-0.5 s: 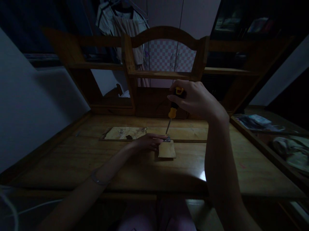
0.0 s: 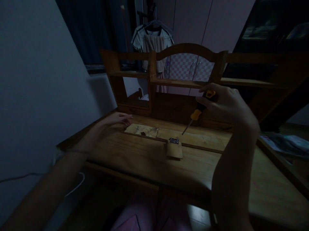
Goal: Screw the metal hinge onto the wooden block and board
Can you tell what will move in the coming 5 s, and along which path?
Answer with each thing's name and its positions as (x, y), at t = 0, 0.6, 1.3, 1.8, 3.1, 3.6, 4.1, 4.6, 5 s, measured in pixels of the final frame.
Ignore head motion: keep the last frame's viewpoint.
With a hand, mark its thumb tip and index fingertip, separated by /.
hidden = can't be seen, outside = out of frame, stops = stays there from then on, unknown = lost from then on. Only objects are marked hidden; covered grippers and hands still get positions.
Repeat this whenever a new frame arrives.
yellow and black screwdriver: (197, 113) (202, 112) (197, 114) (196, 114) (187, 120) stops
left hand: (132, 118)/(132, 121) (119, 116)/(119, 116) (178, 140)/(179, 136) (178, 141)/(180, 140) (177, 143)/(180, 139) (178, 143)/(181, 137) (178, 143)/(180, 141) (178, 139)/(181, 136) (168, 143)/(163, 151)
right hand: (199, 98)/(198, 94) (206, 97)/(205, 93) (199, 100)/(199, 98) (199, 100)/(198, 99) (187, 109)/(187, 108) (187, 109)/(187, 108) (187, 112)/(186, 110) stops

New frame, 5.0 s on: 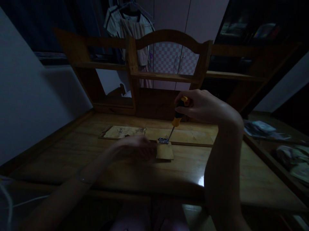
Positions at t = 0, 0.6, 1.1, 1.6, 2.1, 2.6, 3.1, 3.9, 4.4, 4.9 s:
yellow and black screwdriver: (177, 120) (173, 121) stops
left hand: (157, 145)/(152, 154) (162, 154)/(162, 151) (162, 153)/(160, 151) (162, 150)/(163, 149) (162, 150)/(162, 149) (161, 150)/(164, 149) (161, 148)/(163, 147) (158, 142)/(160, 145) (159, 143)/(160, 146) (157, 142)/(156, 144)
right hand: (178, 109)/(175, 106) (173, 109)/(173, 106) (169, 105)/(168, 106) (170, 101)/(169, 106) (170, 101)/(169, 105) (169, 107)/(173, 106) stops

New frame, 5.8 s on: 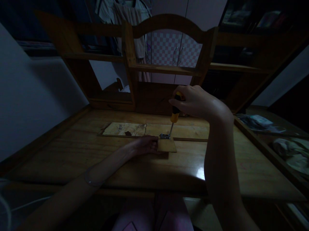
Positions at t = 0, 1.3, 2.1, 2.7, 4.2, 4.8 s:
right hand: (171, 101)/(174, 100) (172, 101)/(167, 100) (171, 98)/(171, 101) (171, 100)/(173, 101) (171, 99)/(172, 100) (170, 100)/(175, 99)

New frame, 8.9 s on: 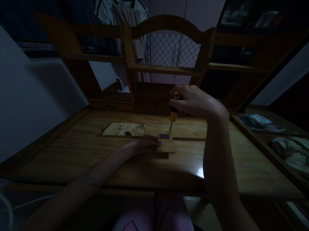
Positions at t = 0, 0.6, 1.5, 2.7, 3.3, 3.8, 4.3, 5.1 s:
right hand: (171, 100)/(171, 99) (172, 99)/(173, 100) (172, 99)/(177, 100) (169, 98)/(172, 99) (171, 93)/(172, 97) (169, 96)/(174, 99) (167, 99)/(171, 97) (170, 97)/(172, 99)

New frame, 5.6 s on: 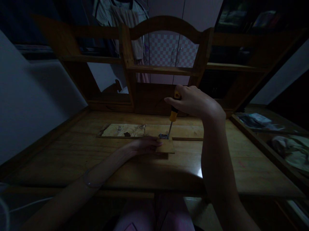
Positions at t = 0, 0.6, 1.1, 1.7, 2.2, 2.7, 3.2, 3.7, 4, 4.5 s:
right hand: (169, 99)/(175, 98) (171, 96)/(176, 98) (170, 98)/(175, 98) (169, 99)/(172, 100) (172, 99)/(173, 101) (171, 99)/(172, 99) (170, 101)/(169, 100) (169, 101)/(168, 100) (174, 104)/(167, 102) (176, 101)/(169, 99)

